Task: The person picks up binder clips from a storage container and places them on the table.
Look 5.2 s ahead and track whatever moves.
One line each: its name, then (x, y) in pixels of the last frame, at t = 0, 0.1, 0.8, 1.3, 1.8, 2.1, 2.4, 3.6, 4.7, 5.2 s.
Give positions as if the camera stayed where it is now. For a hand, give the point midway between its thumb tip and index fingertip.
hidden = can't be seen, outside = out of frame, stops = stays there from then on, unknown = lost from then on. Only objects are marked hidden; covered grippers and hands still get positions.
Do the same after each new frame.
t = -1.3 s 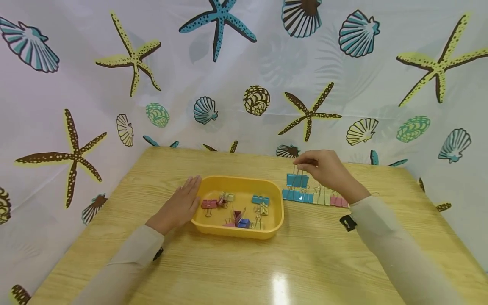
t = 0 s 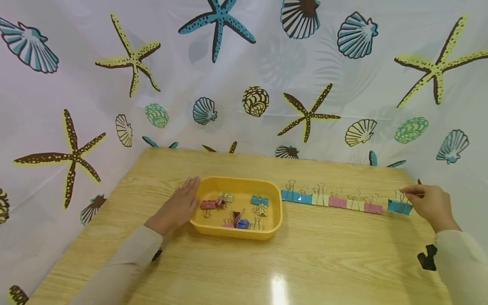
right hand: (396, 190) (396, 192) (388, 194) (385, 192) (385, 190) (385, 189) (387, 187) (270, 198) (252, 222) (249, 222)

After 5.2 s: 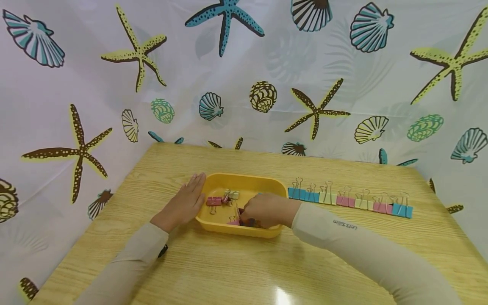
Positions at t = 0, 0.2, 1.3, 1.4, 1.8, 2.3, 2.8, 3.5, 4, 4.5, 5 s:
shiny dark blue binder clip: (247, 223) (247, 223) (250, 214) (251, 213) (261, 209) (287, 195) (301, 216) (299, 220) stops
right hand: (255, 220) (251, 220) (250, 202) (251, 201) (261, 195) (287, 181) (298, 200) (295, 203) (295, 199) (296, 205) (295, 204)

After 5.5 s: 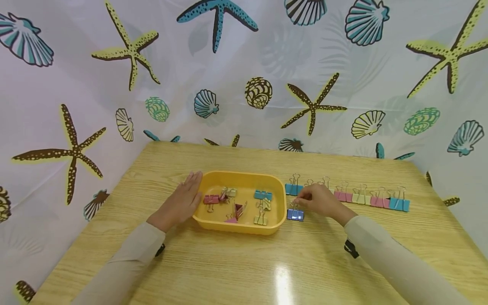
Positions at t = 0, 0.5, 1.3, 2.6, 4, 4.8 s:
shiny rose binder clip: (239, 209) (239, 209) (239, 209) (239, 210) (237, 211) (251, 199)
right hand: (294, 200) (296, 196) (254, 192) (249, 199) (248, 195) (257, 194)

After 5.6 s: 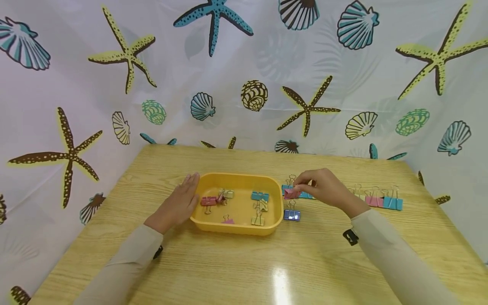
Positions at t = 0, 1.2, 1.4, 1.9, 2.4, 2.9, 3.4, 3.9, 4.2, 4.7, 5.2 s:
shiny rose binder clip: (293, 193) (309, 217) stops
right hand: (293, 187) (305, 202) (305, 201) (303, 201) (304, 195) (284, 186) (259, 199) (256, 208) (253, 208) (261, 212) (263, 213)

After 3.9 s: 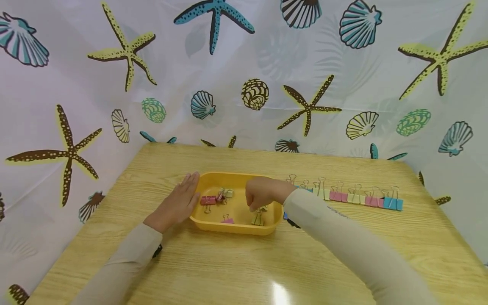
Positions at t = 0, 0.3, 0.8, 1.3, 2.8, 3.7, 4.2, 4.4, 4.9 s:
gold binder clip: (258, 220) (258, 220) (259, 221) (260, 221) (271, 192) (329, 211) (324, 219) stops
right hand: (256, 208) (254, 207) (261, 212) (263, 212) (276, 185) (324, 201) (318, 208) stops

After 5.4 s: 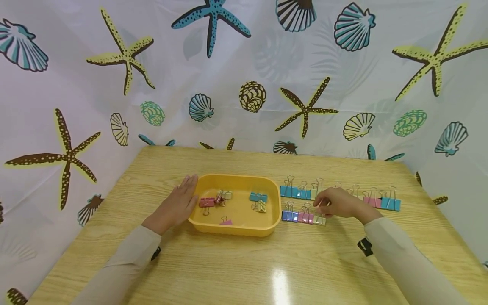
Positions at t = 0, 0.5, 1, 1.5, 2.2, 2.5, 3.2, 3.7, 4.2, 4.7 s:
small pink binder clip: (226, 223) (226, 223) (226, 223) (226, 223) (226, 223) (229, 222) (229, 212) (245, 199) (276, 192) (321, 202)
right hand: (313, 206) (306, 193) (267, 190) (234, 208) (228, 215) (228, 214) (233, 202) (245, 190) (276, 184) (319, 193)

